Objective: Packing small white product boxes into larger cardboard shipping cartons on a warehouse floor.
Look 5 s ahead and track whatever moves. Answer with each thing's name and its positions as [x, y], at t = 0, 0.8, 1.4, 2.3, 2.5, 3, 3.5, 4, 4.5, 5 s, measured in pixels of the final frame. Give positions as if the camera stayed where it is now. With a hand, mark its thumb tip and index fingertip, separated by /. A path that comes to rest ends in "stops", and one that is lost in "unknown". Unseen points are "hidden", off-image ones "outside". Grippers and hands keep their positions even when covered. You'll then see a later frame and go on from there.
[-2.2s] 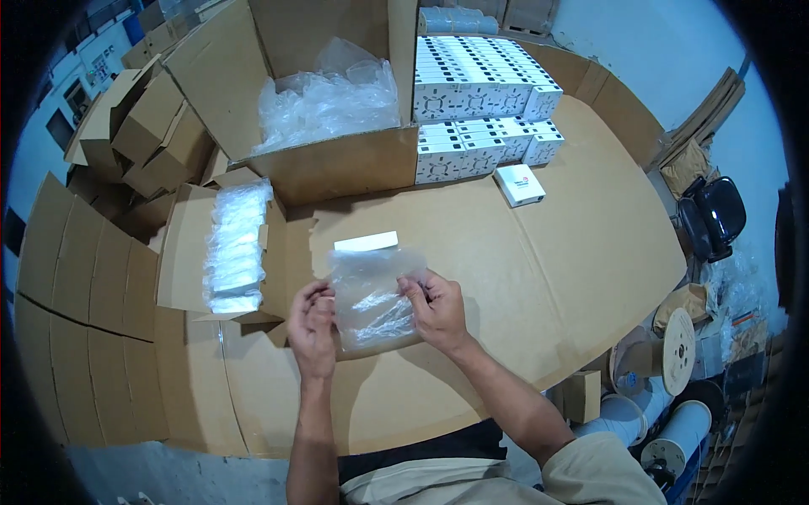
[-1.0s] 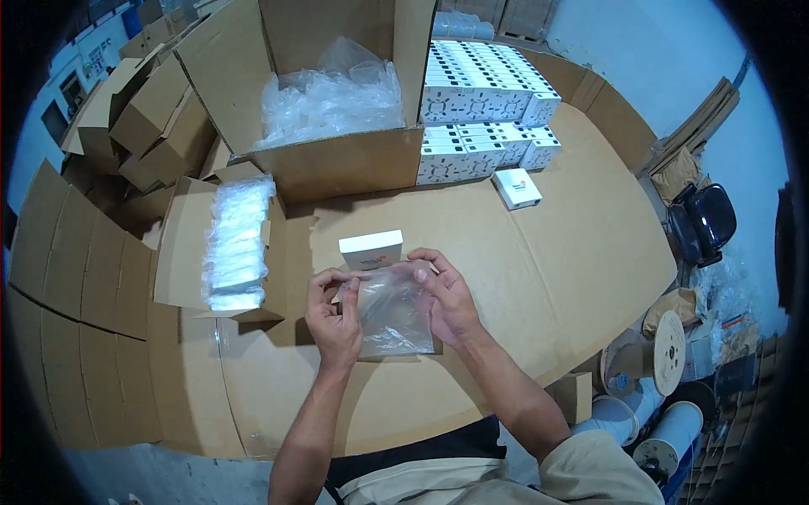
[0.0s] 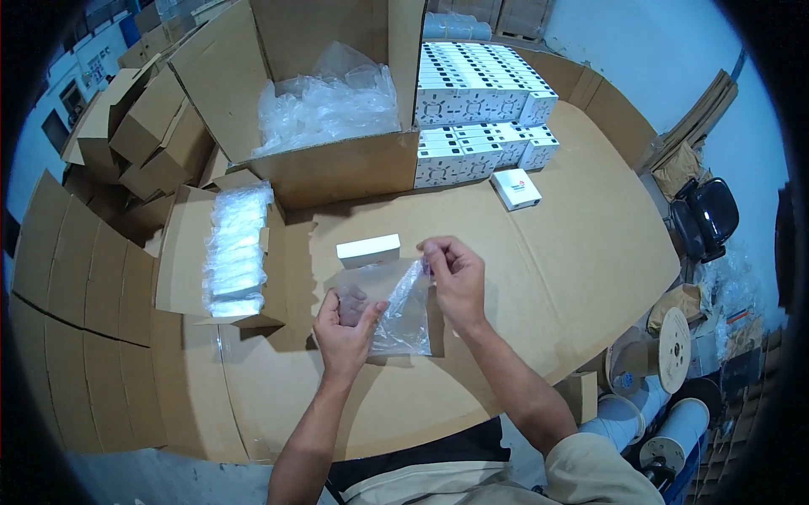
clear plastic bag: [384, 307] [379, 305] [381, 305] [377, 304] [376, 305] [372, 305] [367, 299] [371, 299] [371, 302] [376, 307]
small white product box with logo: [369, 252] [369, 252] [369, 252] [369, 252] [369, 252] [369, 252] [372, 249] [408, 207] [392, 234] [394, 250]
left hand: [383, 302]/[364, 300] [374, 294]/[351, 286] [393, 314]/[368, 284] [388, 313]/[365, 290] [388, 317]/[364, 296] [389, 320]/[363, 299] [383, 314]/[358, 295] [385, 315]/[358, 292] stops
right hand: [425, 247]/[418, 249] [396, 284]/[397, 275] [398, 296]/[390, 285] [389, 285]/[391, 276] [381, 288]/[384, 281] [393, 254]/[393, 244] [398, 257]/[386, 228] [435, 224]/[447, 213] [423, 239]/[435, 224] [420, 246]/[433, 231]

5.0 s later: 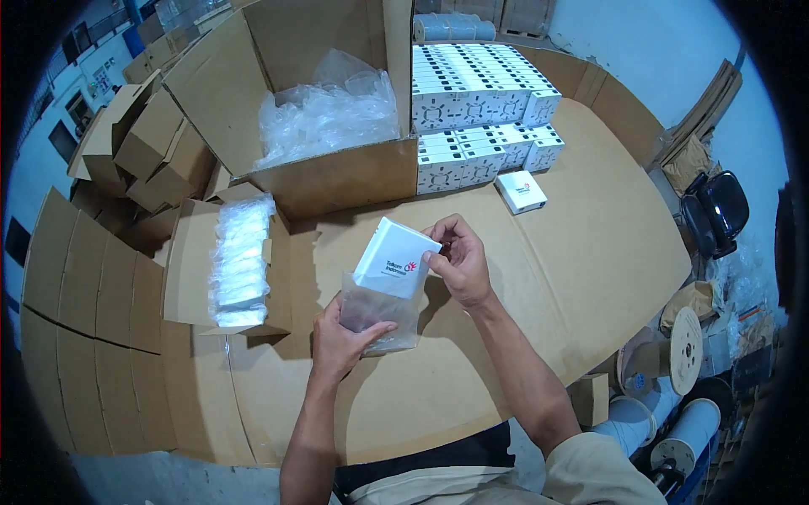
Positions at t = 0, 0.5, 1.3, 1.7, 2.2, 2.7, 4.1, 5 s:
clear plastic bag: [380, 314] [376, 312] [373, 311] [376, 303] [370, 302] [368, 290] [373, 279] [372, 283]
small white product box with logo: [396, 259] [379, 265] [371, 299] [375, 294] [368, 293] [368, 296] [376, 285] [378, 284]
left hand: [392, 325]/[369, 299] [389, 321]/[364, 293] [357, 289]/[359, 287] [347, 279]/[352, 274] [335, 278]/[340, 274] [315, 278]/[319, 280] [351, 271]/[346, 277] [352, 272]/[333, 263]
right hand: [422, 254]/[435, 239] [407, 255]/[412, 242] [394, 265]/[390, 253] [395, 257]/[386, 258] [395, 265]/[391, 265] [404, 256]/[397, 251] [395, 265]/[402, 265] [391, 287]/[382, 268]

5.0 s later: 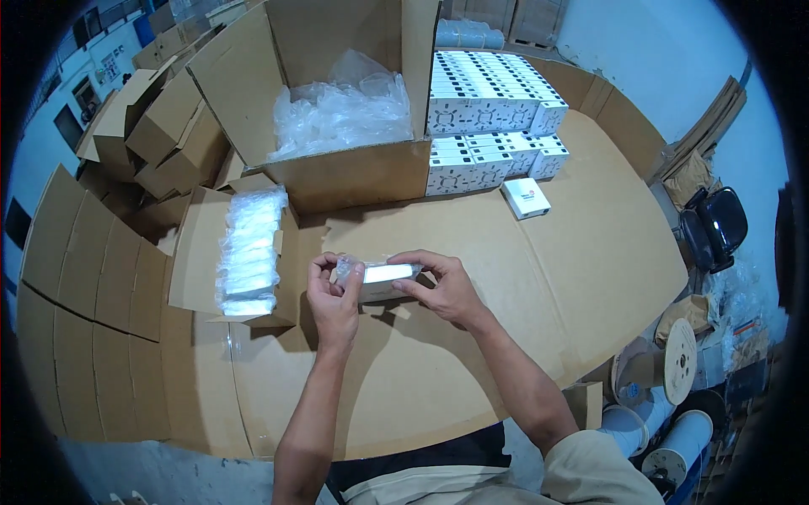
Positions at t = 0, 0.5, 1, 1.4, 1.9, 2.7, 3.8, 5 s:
clear plastic bag: [379, 279] [386, 274] [383, 279] [390, 284] [313, 257] [245, 289] [251, 290] hidden
small white product box with logo: [386, 280] [394, 275] [383, 279] [390, 284] [316, 258] [251, 286] [253, 290] hidden
left hand: [360, 267]/[342, 257] [396, 298]/[402, 285] [378, 287]/[368, 264] [386, 295]/[375, 272] [363, 393]/[335, 355] [367, 396]/[339, 360] [367, 395]/[339, 358] [281, 286]/[220, 298]
right hand: [398, 284]/[390, 264] [399, 281]/[392, 263] [399, 280]/[397, 260] [414, 285]/[407, 265] [353, 272]/[350, 240] [291, 301]/[264, 282] [275, 340]/[248, 294] [417, 360]/[403, 308]

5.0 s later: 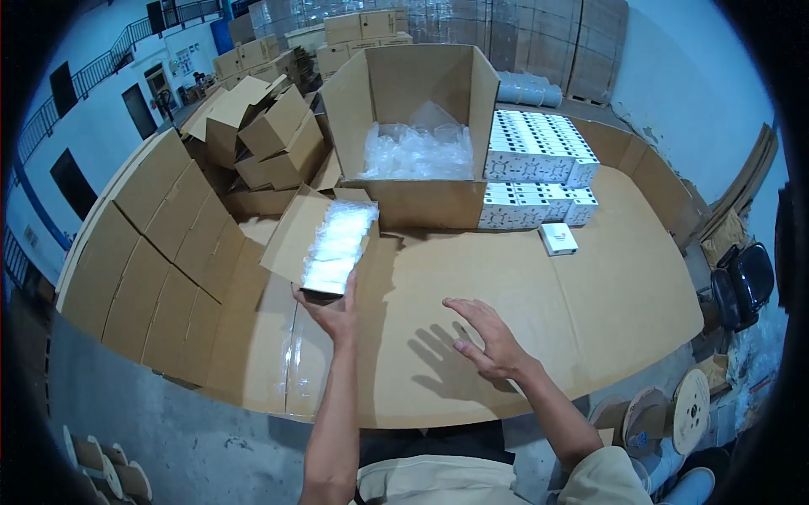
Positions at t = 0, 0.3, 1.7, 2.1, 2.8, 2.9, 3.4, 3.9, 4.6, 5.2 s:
long cardboard carton with lid: [332, 249] [365, 281] [431, 329] [433, 331] [435, 337] [436, 336] [437, 335] [439, 335] [436, 330] [433, 331]
left hand: [352, 276]/[295, 277] [353, 322]/[306, 290] [387, 373]/[372, 326] [393, 368]/[366, 329] [418, 369]/[382, 341] [415, 367]/[382, 341] [393, 370]/[384, 351] [391, 369]/[382, 351] [390, 368]/[384, 351] [429, 371]/[413, 362]
right hand: [454, 344]/[450, 302] [460, 358]/[464, 311] [461, 368]/[479, 351] [465, 361]/[475, 330] [445, 378]/[452, 366] [444, 376]/[451, 365] [456, 373]/[462, 361] [489, 358]/[497, 352] [488, 358]/[492, 351] [450, 370]/[452, 364]

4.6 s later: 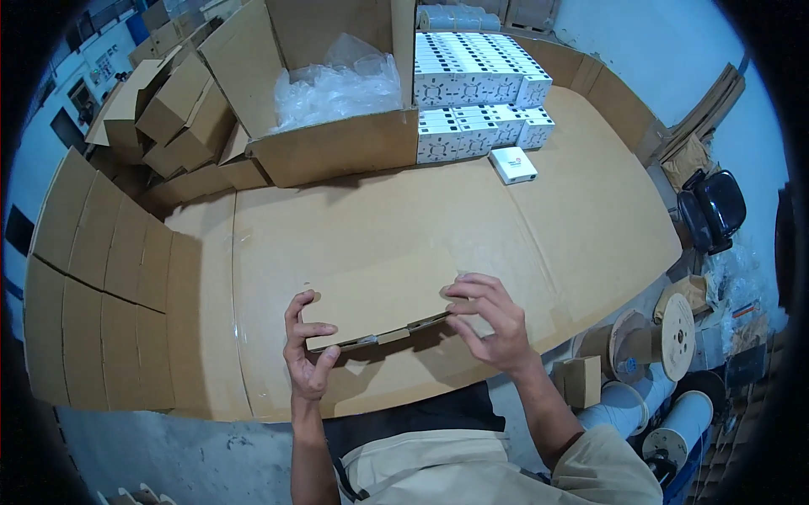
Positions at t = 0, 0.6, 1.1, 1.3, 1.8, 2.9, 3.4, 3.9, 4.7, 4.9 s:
long cardboard carton with lid: [380, 302] [381, 303] [378, 301] [384, 303] [385, 299] [160, 232] [176, 260] [174, 263] stops
left hand: [342, 349]/[331, 331] [388, 343]/[366, 339] [377, 343]/[360, 341] [373, 349]/[356, 339] [361, 348]/[328, 298] [176, 272]/[134, 276] [193, 288]/[158, 293] [190, 288]/[158, 295] [187, 286]/[155, 300] [204, 257]/[169, 264]
right hand: [452, 318]/[455, 311] [411, 337]/[412, 332] [416, 334]/[413, 325] [441, 325]/[444, 315] [466, 314]/[461, 296] [497, 312]/[490, 302] [493, 313]/[490, 301] [494, 315]/[487, 304] [495, 318]/[488, 311] [493, 319]/[486, 312]

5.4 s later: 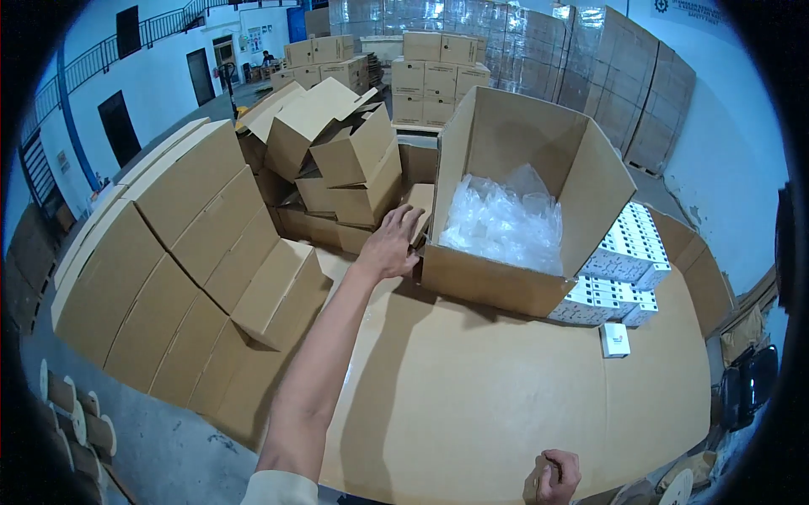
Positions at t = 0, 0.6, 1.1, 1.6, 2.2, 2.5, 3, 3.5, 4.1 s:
long cardboard carton with lid: [413, 223] [404, 231] [372, 273] [392, 360] [394, 361] [395, 363] [387, 360] [390, 324] [396, 311]
left hand: [415, 250]/[419, 209] [389, 219]/[388, 213] [333, 272]/[334, 255] [313, 377]/[311, 361] [365, 459]/[336, 443] [416, 438]/[408, 414] [399, 464]/[320, 433] [407, 387]/[360, 364] [414, 376]/[347, 348]
right hand: [546, 465]/[550, 455] [541, 464]/[545, 454] [537, 461]/[541, 446] [432, 345]/[451, 301] [427, 330]/[430, 310] [432, 310]/[436, 305] [433, 306]/[438, 299] [467, 385]/[475, 367] [467, 383]/[474, 369]

